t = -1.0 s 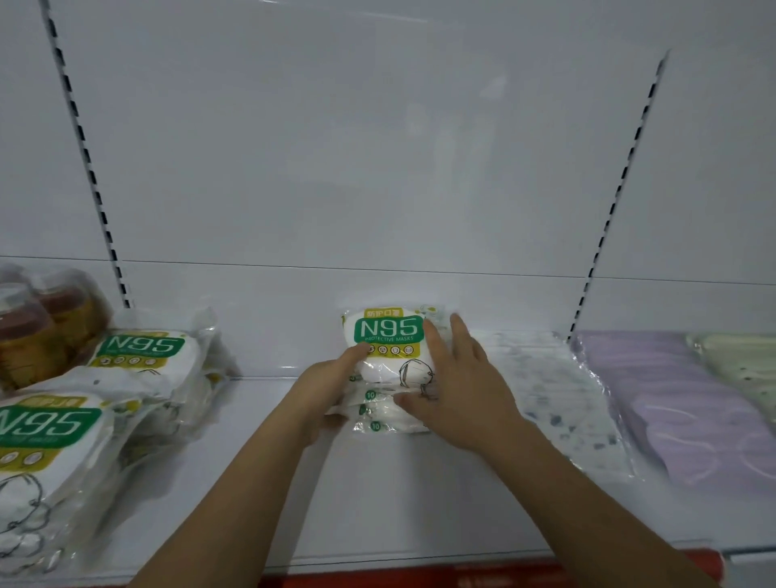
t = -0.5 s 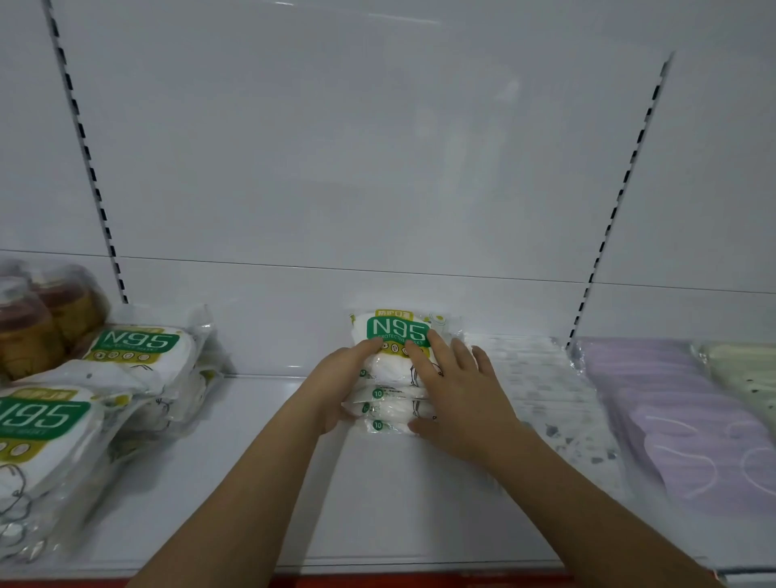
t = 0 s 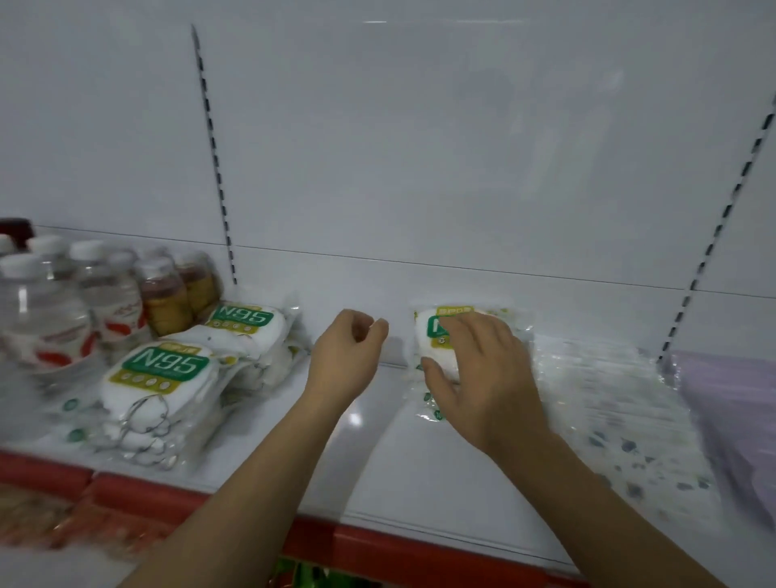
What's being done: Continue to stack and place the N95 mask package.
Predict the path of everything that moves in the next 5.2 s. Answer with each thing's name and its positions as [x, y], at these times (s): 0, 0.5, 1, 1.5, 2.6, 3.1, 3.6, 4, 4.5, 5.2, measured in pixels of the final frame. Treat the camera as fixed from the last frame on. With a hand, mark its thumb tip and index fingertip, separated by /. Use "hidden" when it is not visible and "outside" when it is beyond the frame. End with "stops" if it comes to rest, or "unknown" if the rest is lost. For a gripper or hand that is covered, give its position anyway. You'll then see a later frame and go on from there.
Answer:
stack of N95 mask packs: [164, 398] [164, 398] [140, 397] [220, 404] [329, 380] [345, 352] [336, 351] [354, 375] stops
N95 mask pack: [242, 327] [242, 327] [242, 327] [242, 327] [242, 327] [242, 327] [242, 327] [247, 324] [260, 320] [367, 325]
left hand: [381, 318]/[375, 324] [165, 338]/[173, 348] [143, 375]/[166, 356] [189, 382]/[172, 355] [301, 364]/[294, 353] [323, 338]/[318, 327] [317, 346]/[318, 339] [231, 354]/[241, 323] [230, 361]/[243, 319] [326, 346]/[333, 319]
right hand: [431, 353]/[447, 324] [219, 386]/[265, 372] [152, 384]/[170, 384] [248, 415]/[263, 400] [328, 455]/[344, 374] [355, 411]/[363, 355] [321, 386]/[356, 337] [257, 349]/[284, 328] [250, 327]/[255, 342] [374, 324]/[388, 333]

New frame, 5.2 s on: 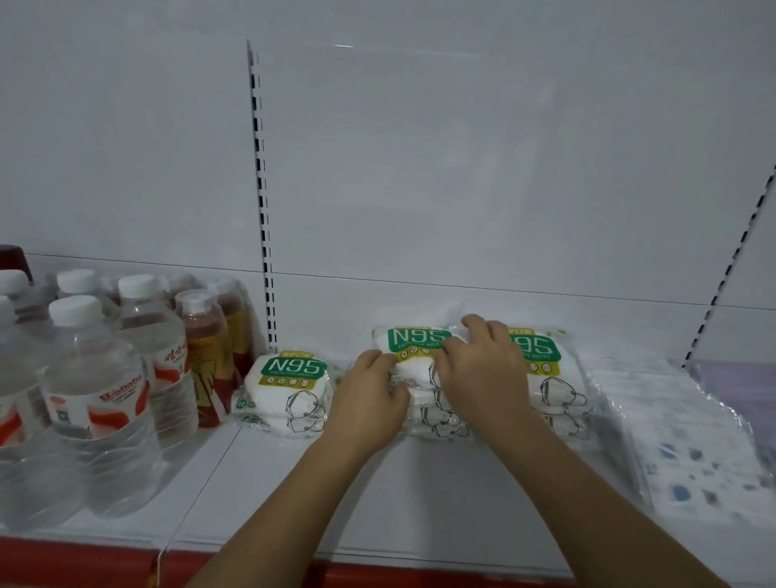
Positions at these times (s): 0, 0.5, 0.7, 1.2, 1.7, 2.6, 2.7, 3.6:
N95 mask pack: [289, 383] [294, 383] [293, 382] [285, 388] [290, 384] [558, 310] [558, 312] [533, 348]
N95 mask pack: [286, 421] hidden hidden hidden [328, 341] [435, 305] [439, 309] [437, 339]
left hand: [398, 378]/[396, 348] [318, 417]/[313, 365] [312, 418]/[309, 372] [292, 441]/[290, 393] [257, 397]/[252, 369] [418, 302]/[407, 313] [414, 293]/[396, 304] [440, 329]/[425, 312]
right hand: [446, 353]/[455, 360] [397, 364]/[399, 356] [334, 416]/[340, 420] [308, 395]/[319, 414] [348, 387]/[345, 369] [568, 300]/[569, 313] [574, 298]/[579, 309] [538, 330]/[527, 313]

